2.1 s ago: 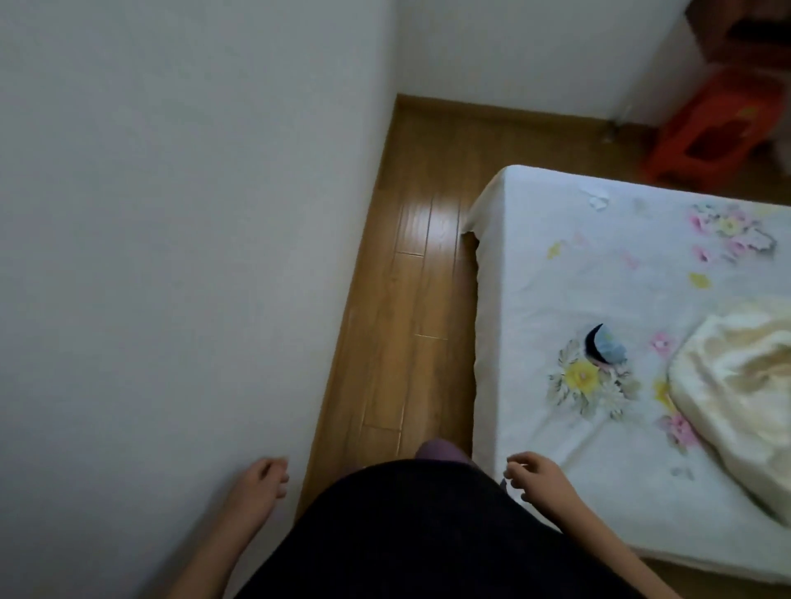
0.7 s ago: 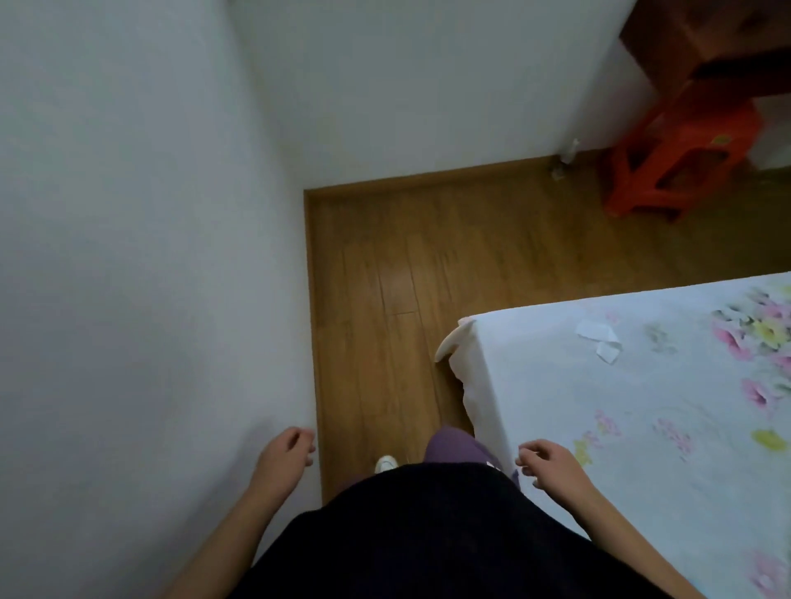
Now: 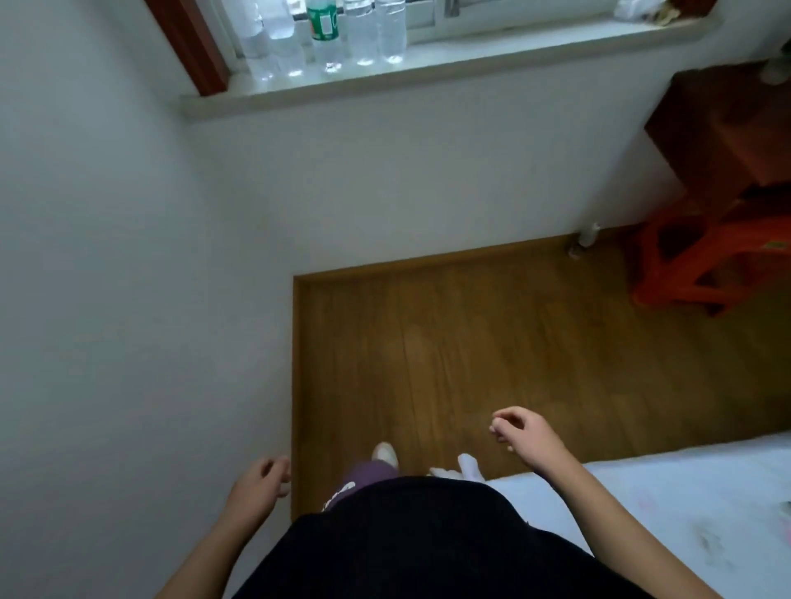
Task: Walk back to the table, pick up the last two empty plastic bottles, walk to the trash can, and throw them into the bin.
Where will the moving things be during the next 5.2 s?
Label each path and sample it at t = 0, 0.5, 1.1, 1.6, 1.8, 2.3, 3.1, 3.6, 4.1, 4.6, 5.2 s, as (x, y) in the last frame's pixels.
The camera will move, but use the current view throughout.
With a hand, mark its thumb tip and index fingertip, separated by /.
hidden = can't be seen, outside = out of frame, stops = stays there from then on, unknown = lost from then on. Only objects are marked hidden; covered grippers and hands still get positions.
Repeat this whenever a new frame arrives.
clear plastic bottle with green label: (779, 64) (779, 64) (779, 64) (779, 64) (779, 64) (779, 64) outside (706, 129) (655, 320) (587, 388) (562, 501)
clear plastic bottle with green label: hidden outside outside outside outside outside outside outside (687, 183) (561, 209) (392, 348)
left hand: (284, 461)/(291, 475) (421, 261)/(415, 275) (625, 217)/(615, 224) (730, 172)/(724, 183) (760, 129)/(757, 141) outside outside (789, 78)/(758, 80) (711, 272)/(685, 289) (619, 345)/(604, 375) (557, 471)/(573, 505)
right hand: (492, 422)/(489, 421) (573, 356)/(568, 358) (704, 406)/(693, 401) outside outside outside outside outside (726, 166)/(696, 149) (582, 201)/(560, 189) (409, 341)/(371, 340)

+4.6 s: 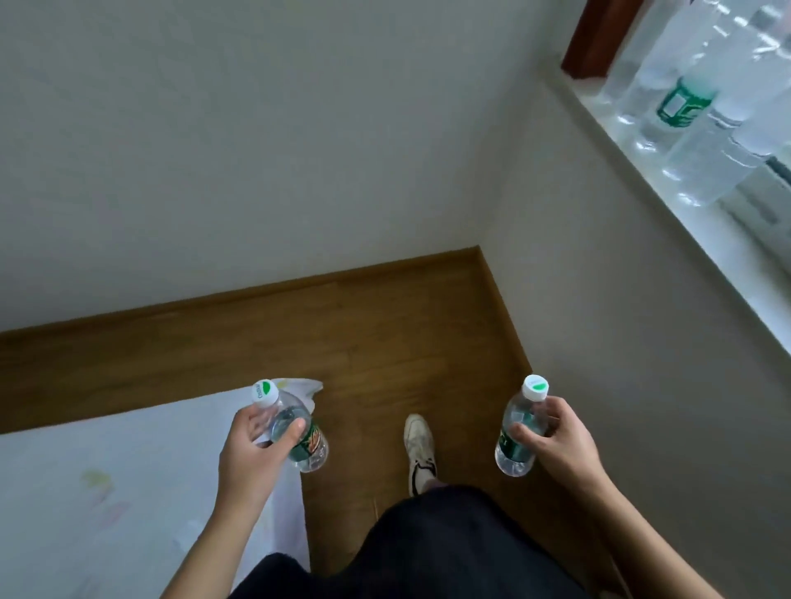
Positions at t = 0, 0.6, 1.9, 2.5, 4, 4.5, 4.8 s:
clear plastic bottle with green label: (294, 430) (200, 376) outside outside outside outside outside
clear plastic bottle with green label: (522, 429) (329, 250) outside outside outside outside outside
left hand: (301, 422)/(276, 406) (206, 359)/(183, 373) outside outside outside outside outside
right hand: (511, 427)/(529, 404) (317, 245)/(325, 225) outside outside outside outside outside

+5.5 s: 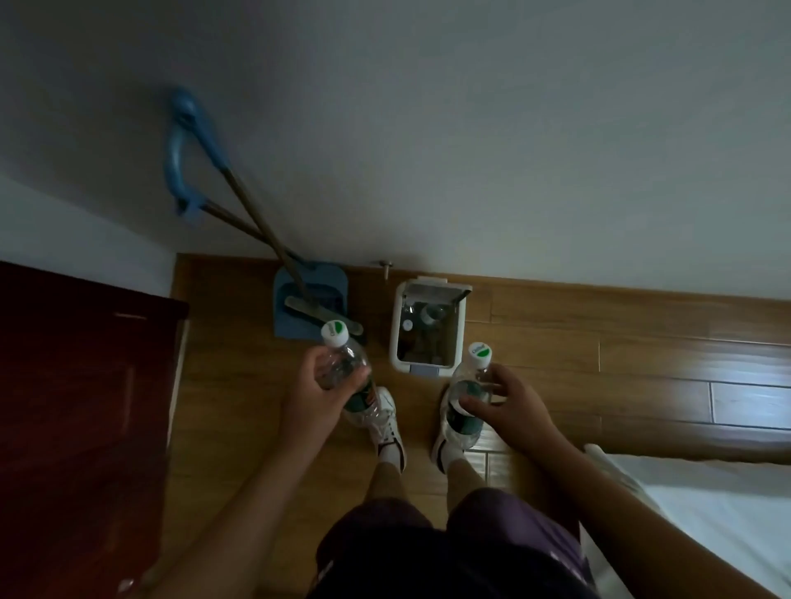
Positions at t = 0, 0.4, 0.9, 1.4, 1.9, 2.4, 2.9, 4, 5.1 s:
clear plastic bottle with green label: (355, 382) (401, 335) (417, 335) stops
clear plastic bottle with green label: (468, 398) (452, 345) (455, 330) (445, 322) (419, 324) (412, 313) (413, 317) (407, 342) (407, 342)
gray hinged trash can lid: (436, 291) (436, 291) (436, 291) (436, 291) (436, 291) (436, 291) (436, 291) (428, 321) (437, 294)
left hand: (367, 369)/(342, 348) (406, 343)/(387, 328) (423, 343)/(410, 333) (387, 353)/(384, 362) (366, 347)/(361, 349) (368, 348)/(365, 350) (370, 355)/(367, 358) (356, 380)/(354, 384) (358, 364)/(356, 366)
right hand: (459, 402)/(473, 376) (452, 353)/(461, 341) (455, 337)/(462, 328) (444, 333)/(453, 317) (415, 338)/(424, 329) (423, 320)/(429, 299) (423, 325)/(427, 302) (434, 348)/(430, 332) (423, 336)/(424, 331)

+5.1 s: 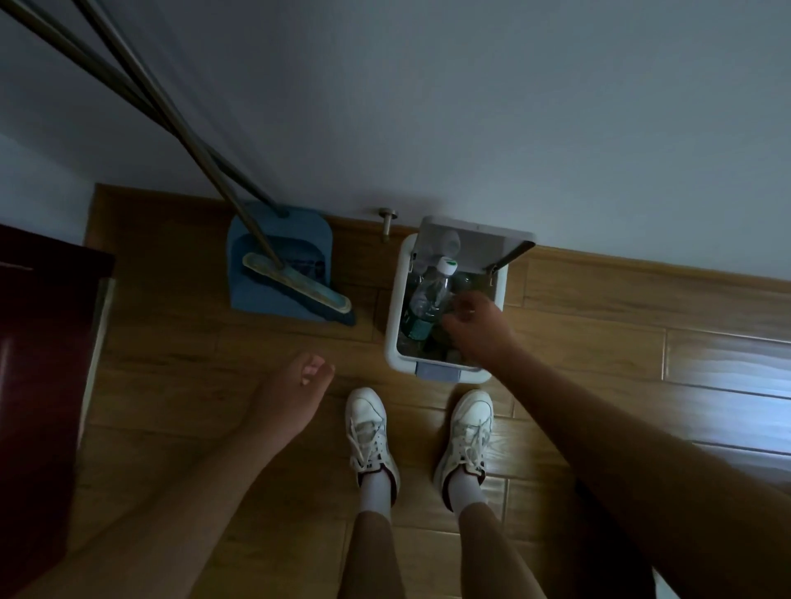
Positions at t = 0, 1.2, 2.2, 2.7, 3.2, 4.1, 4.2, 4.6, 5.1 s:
gray hinged trash can lid: (473, 246) (473, 246) (473, 246) (473, 246) (473, 246) (473, 246) (473, 243) (453, 295) (446, 311)
left hand: (331, 360)/(330, 361) (351, 364)/(348, 367) (360, 369)/(355, 381) (356, 359)/(350, 369) (357, 350)/(353, 356) (331, 358)/(326, 371) (329, 357)/(324, 368) (326, 373)/(316, 372) (329, 439)/(318, 433)
right hand: (443, 318)/(445, 310) (418, 305)/(430, 289) (444, 309)/(460, 298) (437, 299)/(446, 297) (433, 299)/(437, 272) (452, 273)/(443, 250) (461, 255)/(455, 221) (449, 335)/(440, 319) (422, 421)/(429, 357)

